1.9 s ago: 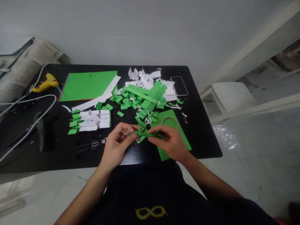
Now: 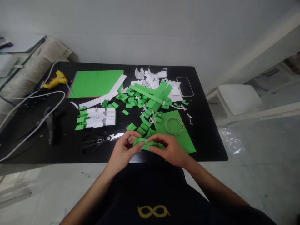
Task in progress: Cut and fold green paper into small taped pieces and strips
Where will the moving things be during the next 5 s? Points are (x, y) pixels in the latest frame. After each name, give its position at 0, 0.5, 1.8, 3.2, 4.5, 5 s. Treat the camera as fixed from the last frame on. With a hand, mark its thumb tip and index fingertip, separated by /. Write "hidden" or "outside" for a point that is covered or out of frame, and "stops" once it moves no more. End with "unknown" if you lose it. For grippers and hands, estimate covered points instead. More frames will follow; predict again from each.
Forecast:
folded green paper strip: (147, 144) (148, 144) (150, 144) (158, 135) (164, 122) (162, 124)
black-handled scissors: (103, 140) (103, 140) (103, 140) (103, 139) (144, 146) (147, 142)
left hand: (145, 142)/(140, 138) (145, 143)/(140, 139) (146, 143)/(143, 144) (95, 145)/(94, 141) (142, 155)/(137, 153) (146, 151)/(140, 150)
right hand: (149, 148)/(146, 142) (150, 147)/(151, 138) (149, 145)/(150, 143) (153, 138)/(160, 136) (164, 129)/(168, 124) (162, 131)/(165, 126)

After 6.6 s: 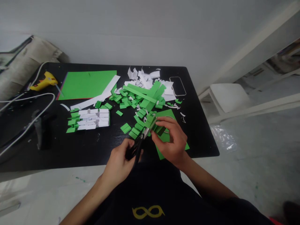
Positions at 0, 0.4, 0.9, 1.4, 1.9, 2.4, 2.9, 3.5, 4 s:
folded green paper strip: (153, 124) (153, 123) (153, 123) (153, 123) (154, 123) (153, 123) (147, 133) (144, 132) (144, 134)
black-handled scissors: (140, 141) (140, 141) (140, 140) (140, 140) (140, 137) (133, 129) (137, 128) (123, 121) (126, 123)
left hand: (140, 150)/(133, 152) (140, 149)/(134, 152) (140, 150)/(133, 153) (140, 150)/(133, 153) (140, 146)/(133, 151) (145, 142)/(136, 137) (149, 139)/(137, 136) (140, 137)/(133, 134) (141, 138)/(133, 135)
right hand: (154, 130)/(155, 125) (155, 130)/(155, 124) (155, 130)/(155, 124) (155, 130)/(154, 124) (156, 128)/(155, 122) (154, 126)/(156, 120) (150, 126)/(155, 126) (145, 138)/(148, 123) (146, 139)/(151, 128)

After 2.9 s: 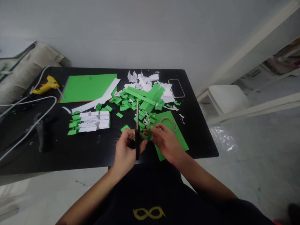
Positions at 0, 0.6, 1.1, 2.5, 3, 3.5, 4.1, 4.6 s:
folded green paper strip: (147, 134) (144, 134) (144, 135) (155, 121) (154, 122) stops
black-handled scissors: (137, 130) (123, 123) (126, 125) (142, 142) stops
left hand: (148, 140)/(137, 138) (140, 138)/(133, 136) (141, 139)/(133, 136) (142, 151)/(135, 153) stops
right hand: (150, 127)/(154, 128) (145, 140)/(147, 125) (145, 140)/(151, 129) (158, 125)/(160, 116) (155, 126)/(157, 118) stops

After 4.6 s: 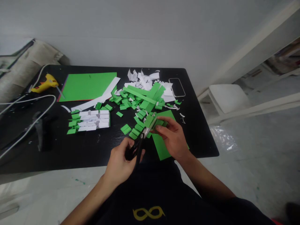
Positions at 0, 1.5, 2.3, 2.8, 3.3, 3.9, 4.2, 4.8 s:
folded green paper strip: (153, 122) (153, 123) (153, 127) (148, 134) (141, 145) (142, 142) (142, 143) (143, 150)
black-handled scissors: (141, 140) (141, 140) (114, 133) (106, 135) stops
left hand: (142, 149)/(134, 151) (141, 149)/(134, 154) (114, 143)/(107, 143) (99, 145)/(95, 142) (139, 151)/(137, 145) (135, 146)/(136, 146) (135, 146)/(135, 142) (140, 150)/(141, 151)
right hand: (156, 127)/(158, 118) (155, 127)/(156, 118) (152, 132)/(155, 125) (148, 139)/(147, 138) (143, 148)/(139, 144) (146, 146)/(152, 145) (147, 144)/(149, 144) (145, 151)/(145, 151)

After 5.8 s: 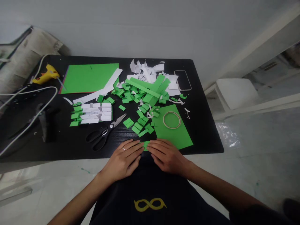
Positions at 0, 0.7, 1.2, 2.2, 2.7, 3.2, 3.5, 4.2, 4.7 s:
small folded green paper piece: (128, 123) (128, 123) (128, 123) (128, 123) (128, 123) (128, 123) (140, 136) (160, 131) (159, 136)
left hand: (138, 155)/(148, 149) (136, 151)/(146, 144) (139, 150)/(148, 144) (140, 150)/(146, 144) (122, 132)/(123, 133) (124, 125)/(125, 126) (134, 137)/(135, 140) (131, 132)/(130, 136) (131, 133)/(131, 137)
right hand: (153, 154)/(144, 149) (153, 150)/(145, 139) (151, 143)/(144, 140) (153, 144)/(146, 141) (156, 137)/(150, 137) (155, 133)/(152, 135) (144, 146)/(143, 131) (158, 131)/(161, 125) (165, 127)/(164, 115)

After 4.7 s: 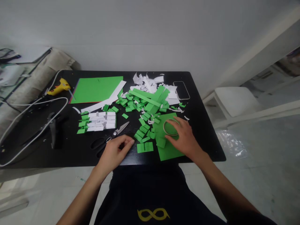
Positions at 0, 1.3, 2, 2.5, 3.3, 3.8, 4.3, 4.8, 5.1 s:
black-handled scissors: (112, 136) (115, 136) (129, 137) (134, 143) (129, 137) (132, 141) (130, 140) (128, 142) (128, 143)
thin roll of tape: (172, 128) (166, 132) (162, 131) (161, 136) (161, 137) (159, 134) (156, 137) stops
left hand: (133, 141)/(133, 144) (111, 148)/(107, 145) (131, 153)/(123, 144) (130, 149)/(125, 148) (125, 145)/(120, 143) (124, 149)/(120, 149) (122, 148)/(120, 149) (118, 148)/(116, 150) (116, 149)/(116, 151)
right hand: (166, 134)/(165, 122) (166, 140)/(163, 120) (161, 140)/(159, 119) (160, 143)/(154, 125) (160, 140)/(154, 128) (161, 138)/(157, 122) (157, 146)/(153, 123) (158, 148)/(151, 126) (157, 149)/(150, 127)

